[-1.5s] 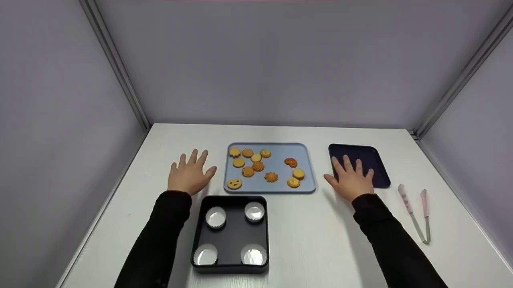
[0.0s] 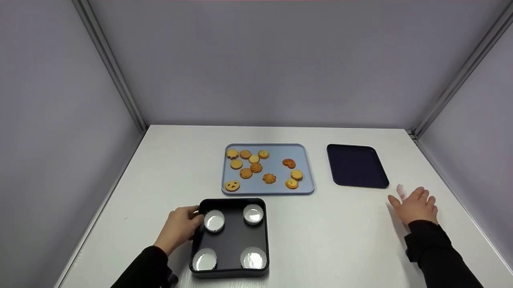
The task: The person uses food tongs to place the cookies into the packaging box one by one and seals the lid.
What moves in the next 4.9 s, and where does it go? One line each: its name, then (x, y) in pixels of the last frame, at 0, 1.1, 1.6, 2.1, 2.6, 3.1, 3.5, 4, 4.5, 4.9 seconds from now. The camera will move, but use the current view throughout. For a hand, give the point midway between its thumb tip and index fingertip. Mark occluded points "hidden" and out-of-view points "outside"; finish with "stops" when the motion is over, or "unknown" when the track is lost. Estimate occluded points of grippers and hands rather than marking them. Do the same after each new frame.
black square box with paper liners: (230, 237) (251, 242) (258, 243) (267, 243) stops
pink-tipped food tongs: (415, 210) (398, 194) (354, 178) (322, 177) (312, 182) (310, 183) (310, 183) (311, 178) (310, 182) (308, 192)
plain round yellow cookie: (297, 174) (297, 174) (297, 174) (297, 174) (297, 174) (297, 174) (296, 175) (296, 169) (291, 173) (287, 188)
left hand: (201, 211) (222, 214) (230, 215) (236, 215) stops
right hand: (405, 193) (395, 191) (351, 175) (320, 175) (309, 180) (306, 185) (307, 186) (307, 179) (308, 182) (306, 193)

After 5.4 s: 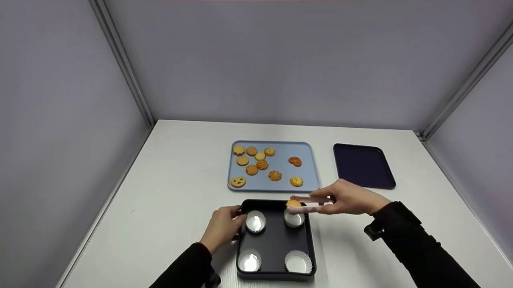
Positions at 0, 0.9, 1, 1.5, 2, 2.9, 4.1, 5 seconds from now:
pink-tipped food tongs: (319, 205) (316, 211) (316, 211) (317, 209) (317, 188) (315, 187) (314, 188) (294, 187)
plain round yellow cookie: (293, 205) (294, 213) (294, 213) (287, 218) stops
yellow swirl cookie: (297, 182) (297, 182) (297, 182) (297, 182) (297, 182) (297, 182) (296, 180) (271, 182)
right hand: (311, 206) (317, 215) (317, 215) (314, 213) (312, 189) (312, 193) (311, 190) (293, 189)

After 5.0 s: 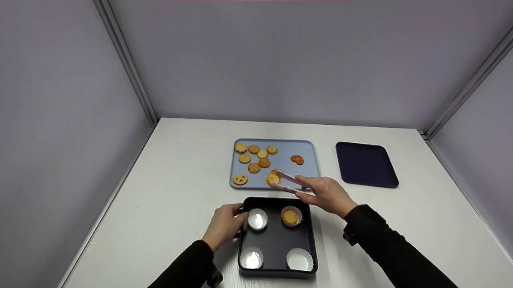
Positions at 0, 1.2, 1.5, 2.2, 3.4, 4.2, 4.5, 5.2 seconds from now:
pink-tipped food tongs: (297, 186) (280, 213) (280, 213) (283, 217) (282, 219) (300, 179) (299, 179) (293, 180)
yellow swirl cookie: (273, 180) (257, 214) (257, 215) (260, 220) stops
right hand: (295, 188) (277, 215) (277, 216) (278, 218) (279, 221) (296, 180) (295, 183) (291, 182)

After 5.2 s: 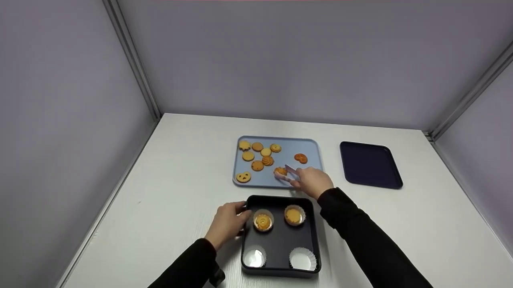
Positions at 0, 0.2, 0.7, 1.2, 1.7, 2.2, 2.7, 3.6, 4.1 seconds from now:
pink-tipped food tongs: (297, 179) (297, 179) (298, 179) (308, 179) (310, 182) (318, 200) (336, 237) (330, 250) (326, 246)
orange flower-shaped cookie: (280, 172) (279, 172) (280, 172) (287, 172) (286, 173) (289, 196) (303, 239) (300, 256) (297, 252)
right hand: (294, 181) (294, 181) (295, 181) (304, 180) (306, 182) (316, 202) (332, 238) (324, 252) (319, 248)

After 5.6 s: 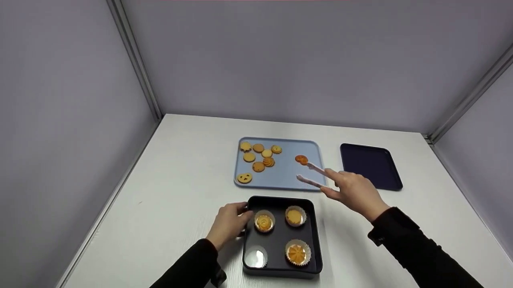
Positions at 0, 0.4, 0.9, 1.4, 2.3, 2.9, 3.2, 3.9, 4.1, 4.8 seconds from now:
pink-tipped food tongs: (324, 179) (323, 172) (318, 173) (314, 168) (317, 175) (317, 177) (309, 191) (288, 241) (285, 248) (282, 249)
brown pretzel-shaped cookie: (301, 159) (301, 159) (301, 159) (302, 160) (300, 168) (295, 170) (282, 187) (259, 248) (257, 257) (255, 257)
right hand: (322, 183) (321, 177) (317, 177) (312, 169) (316, 174) (316, 179) (307, 193) (284, 242) (280, 249) (275, 251)

